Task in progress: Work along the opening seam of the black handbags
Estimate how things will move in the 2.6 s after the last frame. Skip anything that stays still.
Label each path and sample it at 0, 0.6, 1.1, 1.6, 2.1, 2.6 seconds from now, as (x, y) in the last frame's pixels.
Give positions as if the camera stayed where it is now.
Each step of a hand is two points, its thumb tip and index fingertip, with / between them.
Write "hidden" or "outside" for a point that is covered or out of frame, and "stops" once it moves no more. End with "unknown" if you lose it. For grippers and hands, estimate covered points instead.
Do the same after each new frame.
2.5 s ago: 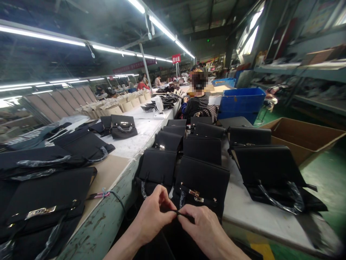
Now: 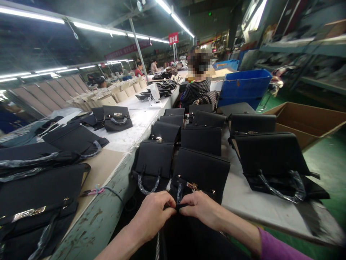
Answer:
black handbag: (187, 237) (188, 238) (183, 241) (180, 240) (182, 239) (181, 244)
left hand: (172, 209)/(175, 211) (172, 210)/(174, 212) (173, 217)/(172, 210) (168, 226)/(173, 219) (168, 212)/(173, 218) (168, 216)/(171, 217)
right hand: (183, 213)/(182, 217) (182, 213)/(189, 218) (178, 215)/(182, 221) (181, 216)/(176, 220) (183, 212)/(189, 223) (175, 218)/(183, 222)

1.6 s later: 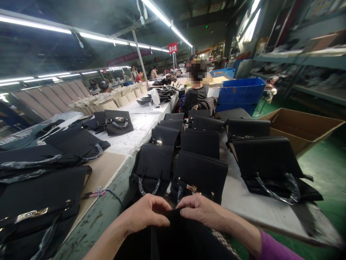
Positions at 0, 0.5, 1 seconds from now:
left hand: (170, 224)/(174, 218) (169, 212)/(173, 218) (169, 215)/(172, 217)
right hand: (182, 215)/(177, 219) (183, 211)/(189, 221) (175, 217)/(184, 221)

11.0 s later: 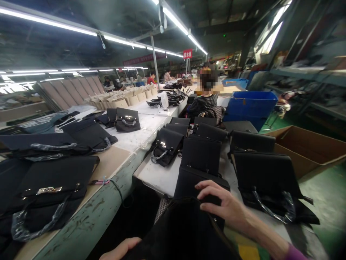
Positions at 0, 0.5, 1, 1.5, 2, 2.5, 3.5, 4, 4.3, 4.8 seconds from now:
black handbag: hidden (165, 223) (159, 235) (158, 238) (160, 237) (162, 238) (165, 230) (166, 226) (167, 227) (169, 223)
right hand: (201, 206)/(201, 201) (171, 203)/(172, 202) (173, 197)/(174, 202) (170, 195)/(175, 200) (171, 196)/(176, 202) (171, 197)/(174, 202) (174, 197)/(177, 202) (176, 195)/(177, 200) stops

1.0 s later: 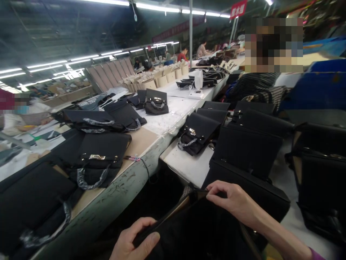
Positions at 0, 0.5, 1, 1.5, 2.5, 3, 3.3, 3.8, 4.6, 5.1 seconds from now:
black handbag: (192, 231) (191, 235) (193, 234) (195, 235) (198, 228) (199, 224) (199, 225) (202, 221) (205, 219) (212, 222)
left hand: (157, 231)/(158, 227) (159, 230)/(160, 236) (163, 228)/(162, 228) (163, 223)/(163, 233) (179, 210)/(176, 214) (189, 203)/(184, 211) (187, 202)/(184, 209) (198, 198)/(196, 201) (204, 195)/(206, 197) (208, 198)/(211, 202)
right hand: (209, 195)/(211, 201) (205, 192)/(211, 198) (206, 193)/(212, 201) (206, 193)/(209, 200) (210, 194)/(212, 200) (211, 192)/(213, 199) (211, 193)/(214, 200) (214, 194)/(215, 200) (216, 194)/(217, 200) (225, 203)/(223, 204)

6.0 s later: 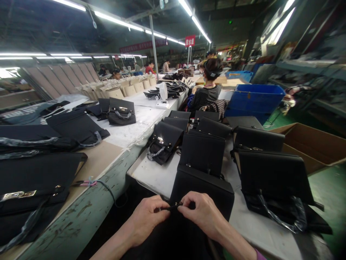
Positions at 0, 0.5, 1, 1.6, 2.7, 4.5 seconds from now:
black handbag: (174, 237) (171, 237) (158, 252) outside (175, 251) outside
left hand: (170, 212)/(174, 218) (167, 210)/(170, 213) (159, 215)/(154, 226) outside (142, 239)/outside (174, 239)/(184, 222)
right hand: (182, 207)/(185, 212) (177, 206)/(172, 208) (173, 207)/(170, 211) (175, 208)/(173, 212) (180, 211)/(177, 214) unknown

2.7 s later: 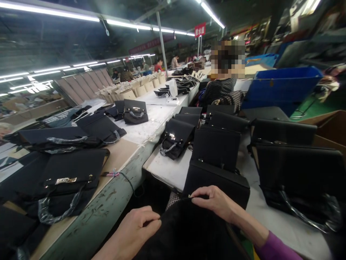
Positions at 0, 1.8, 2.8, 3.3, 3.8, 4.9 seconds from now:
black handbag: (189, 231) (206, 247) (210, 245) (211, 247) (211, 247) outside
left hand: (160, 218)/(153, 235) (188, 220)/(197, 208) (208, 218)/(210, 212) (207, 218)/(202, 216) (206, 215)/(201, 215) (210, 221)/(209, 225)

